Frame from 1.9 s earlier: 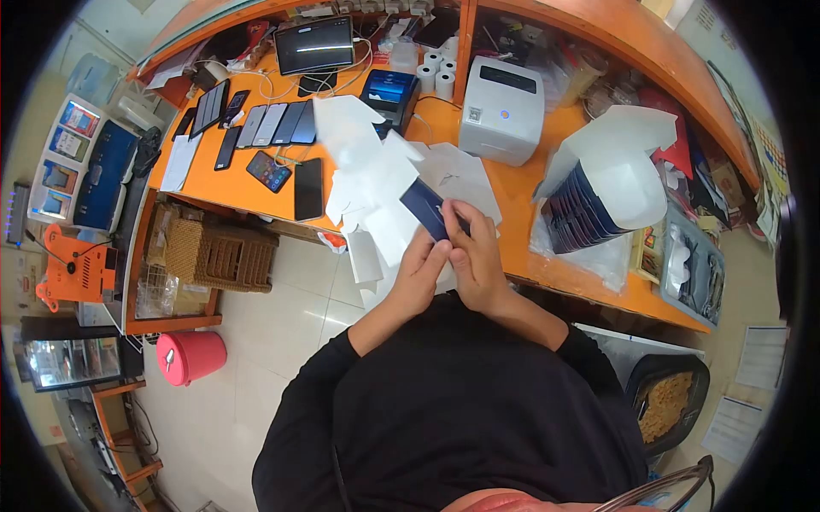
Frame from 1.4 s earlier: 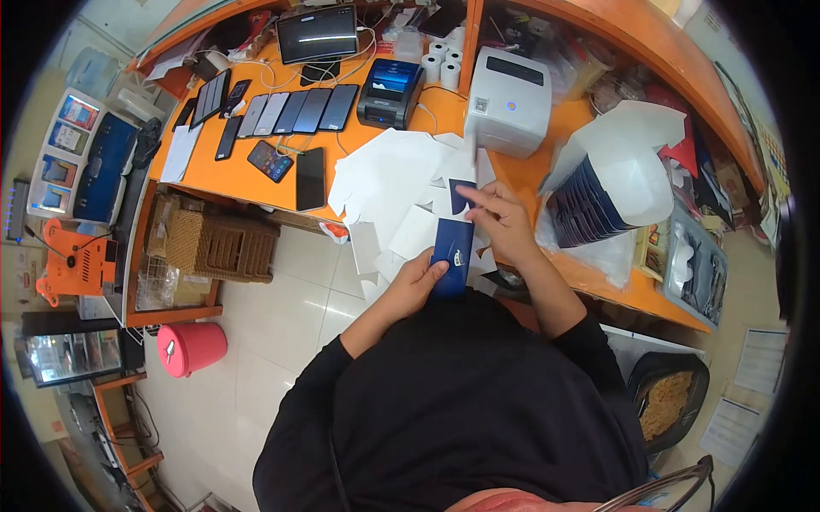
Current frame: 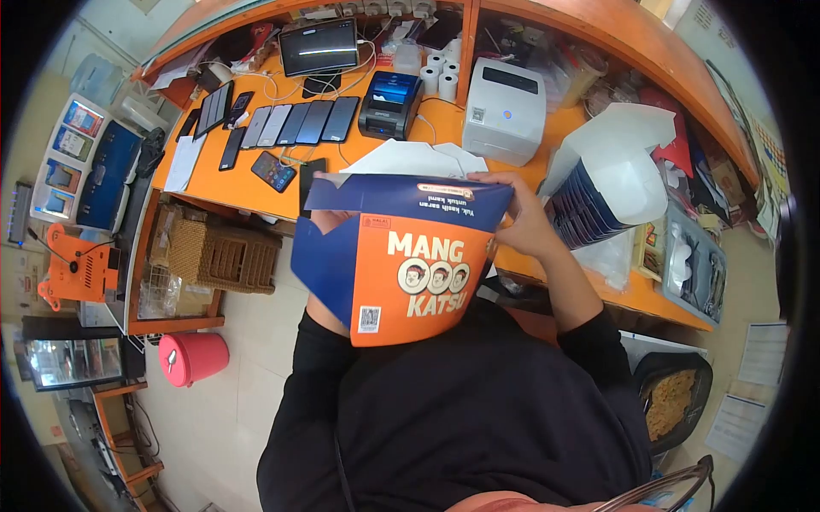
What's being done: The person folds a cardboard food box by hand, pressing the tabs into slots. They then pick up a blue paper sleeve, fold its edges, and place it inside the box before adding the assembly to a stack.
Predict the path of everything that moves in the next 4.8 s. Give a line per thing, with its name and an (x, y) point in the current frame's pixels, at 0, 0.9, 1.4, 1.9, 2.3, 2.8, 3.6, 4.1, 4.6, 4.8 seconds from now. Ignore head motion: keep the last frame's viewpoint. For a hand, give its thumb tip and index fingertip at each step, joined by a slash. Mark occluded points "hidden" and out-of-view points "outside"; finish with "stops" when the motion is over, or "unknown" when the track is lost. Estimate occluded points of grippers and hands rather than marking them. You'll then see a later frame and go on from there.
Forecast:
blue and orange cardboard food box: (400, 256) (379, 200) (430, 175) (396, 191) (430, 221) (497, 207) (656, 140) (631, 152) (630, 160) (636, 154)
left hand: (350, 187)/(367, 180) (428, 214)/(428, 203) (428, 242)/(439, 235) (422, 236)/(436, 208) (461, 308)/(432, 216) (465, 265)/(401, 245) (606, 225)/(611, 209) (605, 227)/(609, 217) (593, 216)/(601, 207) (578, 206)/(580, 192)
right hand: (478, 229)/(481, 180) (461, 229)/(457, 223) (459, 230)/(460, 201) (445, 248)/(451, 235) (442, 243)/(437, 252) (505, 286)/(497, 267) (664, 163)/(662, 128) (608, 195)/(608, 181) (587, 179)/(594, 192) (591, 187)/(605, 178)

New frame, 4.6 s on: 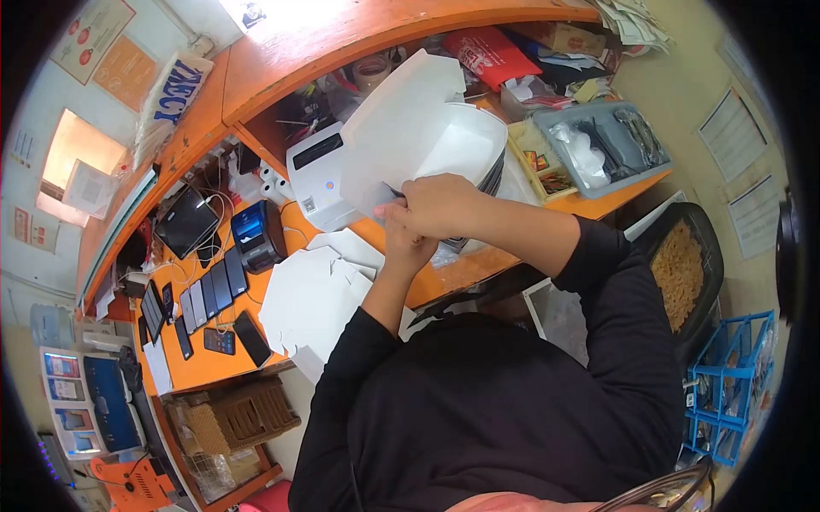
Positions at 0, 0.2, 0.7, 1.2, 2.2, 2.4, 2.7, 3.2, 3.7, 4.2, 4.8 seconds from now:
blue and orange cardboard food box: (316, 305) (316, 305) (324, 309) (322, 310) (287, 330) (281, 325) (282, 322) (304, 310) (295, 326) (269, 338) (224, 336)
left hand: (439, 217)/(436, 206) (412, 226)/(398, 218) (375, 273)/(344, 275) (353, 298)/(351, 298) (255, 321)/(259, 311) (269, 319)/(272, 304) (285, 322)/(299, 313) (317, 337)/(320, 329) (327, 338)/(328, 333) (280, 331)/(271, 319) (268, 336)/(269, 327)
right hand: (382, 211)/(414, 204) (392, 214)/(409, 187) (392, 259)/(381, 238) (382, 310)/(383, 301) (332, 338)/(314, 309) (325, 357)/(299, 325) (321, 335)/(296, 315) (333, 287)/(316, 267) (333, 326)/(334, 323) (332, 315)/(322, 268) (307, 316)/(307, 311)

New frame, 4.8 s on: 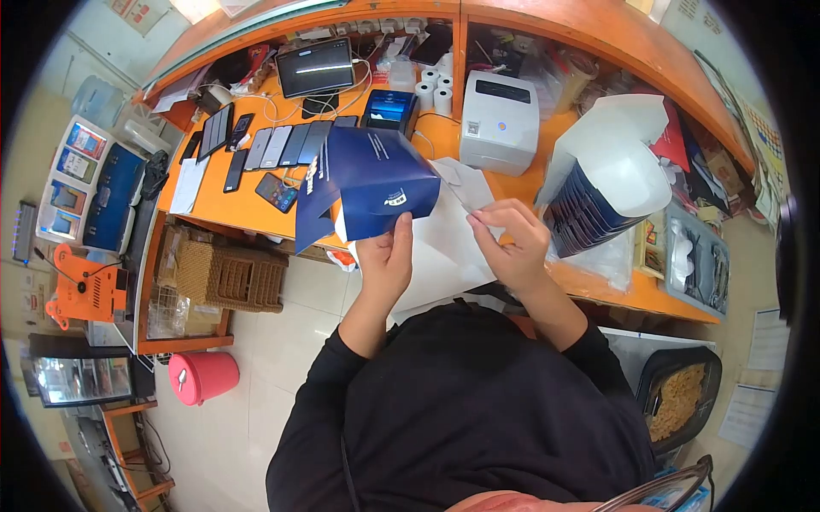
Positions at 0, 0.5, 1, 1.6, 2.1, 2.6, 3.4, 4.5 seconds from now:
blue and orange cardboard food box: (365, 183) (370, 226) (417, 198) (435, 225) (468, 224) (751, 200) (632, 145) (628, 154)
blue and orange cardboard food box: (442, 243) (442, 243) (442, 243) (442, 243) (442, 243) (442, 243) (442, 243) (424, 216)
left hand: (408, 215)/(412, 206) (433, 244)/(423, 225) (422, 245)/(433, 227) (437, 254)/(390, 230) (477, 288)/(430, 246) (555, 231)/(561, 168) (595, 225)/(597, 212) (481, 223)/(453, 205)
right hand: (473, 222)/(483, 218) (444, 250)/(443, 237) (463, 251)/(468, 226) (448, 241)/(452, 238) (462, 249)/(453, 246) (734, 295)/(747, 260) (608, 192)/(610, 177) (596, 197)/(603, 183)

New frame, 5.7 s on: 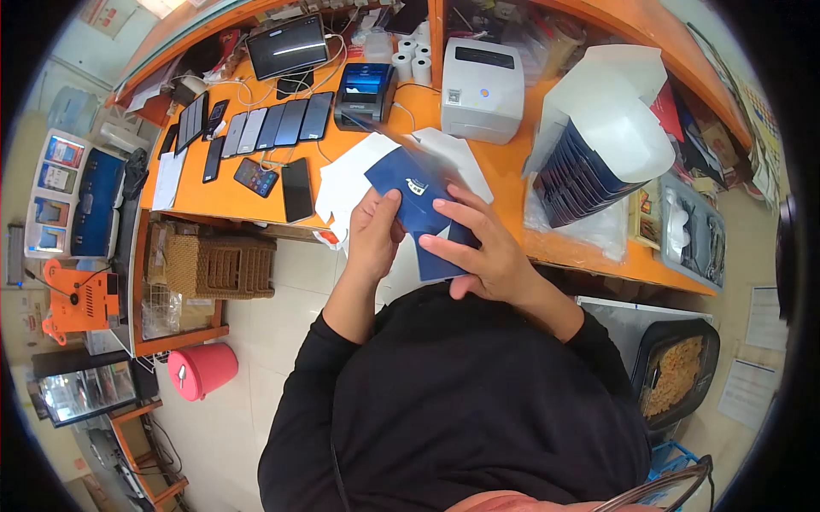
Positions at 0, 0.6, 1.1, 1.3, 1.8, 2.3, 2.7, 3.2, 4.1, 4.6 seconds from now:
blue and orange cardboard food box: (413, 205) (355, 177) (414, 213) (404, 211) (384, 162) (379, 203) (339, 198) (338, 195) (382, 209) (433, 190)
left hand: (400, 193)/(408, 186) (411, 220)/(427, 214) (410, 245)/(410, 241) (419, 247)/(419, 240) (419, 228)/(413, 213) (339, 190)/(351, 179) (389, 208)/(388, 197) (411, 224)/(409, 210) (389, 226)/(408, 181) (467, 252)/(442, 185)
right hand: (446, 291)/(431, 234) (426, 229)/(423, 193) (432, 190)/(429, 181) (432, 228)/(426, 222) (439, 208)/(448, 173) (454, 203)/(452, 159) (431, 205)/(438, 203) (421, 214)/(417, 211) (419, 237)/(420, 223) (433, 195)/(421, 176)

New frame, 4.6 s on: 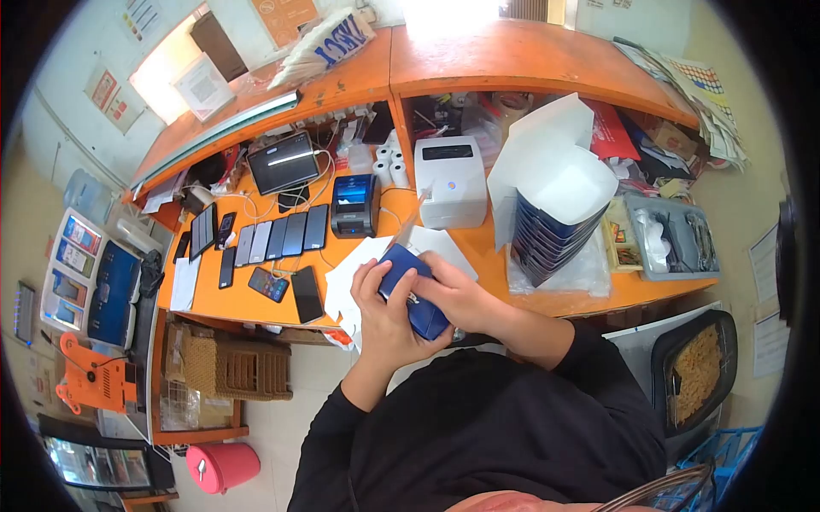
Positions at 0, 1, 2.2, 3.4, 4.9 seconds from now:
blue and orange cardboard food box: (410, 275) (554, 151) (544, 163) stops
blue and orange cardboard food box: (365, 282) (365, 282) (395, 289) (388, 287) (412, 293)
left hand: (447, 319)/(410, 269) (554, 234)/(551, 222) (441, 279)/(415, 267) (402, 303)/(407, 306) (427, 288)/(427, 288)
right hand: (408, 278)/(400, 267) (547, 182)/(548, 169) (507, 272)/(505, 257) (406, 316)/(404, 315) (468, 287)/(465, 276)

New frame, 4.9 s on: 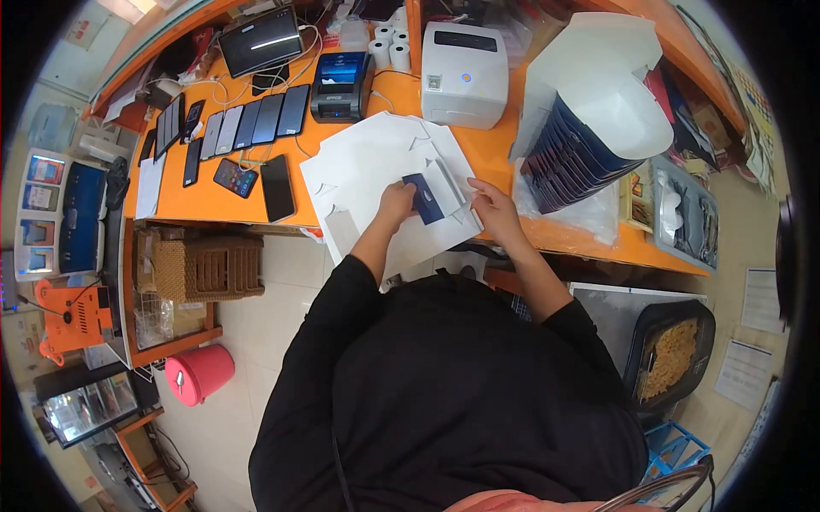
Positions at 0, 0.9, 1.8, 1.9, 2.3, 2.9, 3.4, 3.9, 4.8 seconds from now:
blue and orange cardboard food box: (404, 198) (307, 193) (370, 197) (365, 171) (406, 153) (357, 173) (346, 137) (331, 168) (297, 195)
left hand: (418, 189)/(417, 188) (388, 211)/(405, 198) (401, 225)/(394, 217) (393, 216)/(386, 212) (384, 206)/(375, 202) (412, 223)/(397, 214) (396, 214)/(391, 207) (274, 172)/(291, 146) (373, 196)/(374, 177)
right hand: (469, 199)/(467, 185) (403, 216)/(393, 181) (422, 207)/(422, 193) (418, 190)/(427, 159) (446, 190)/(460, 135) (426, 202)/(428, 201) (408, 200)/(414, 165) (446, 149)/(433, 126) (404, 215)/(390, 203)

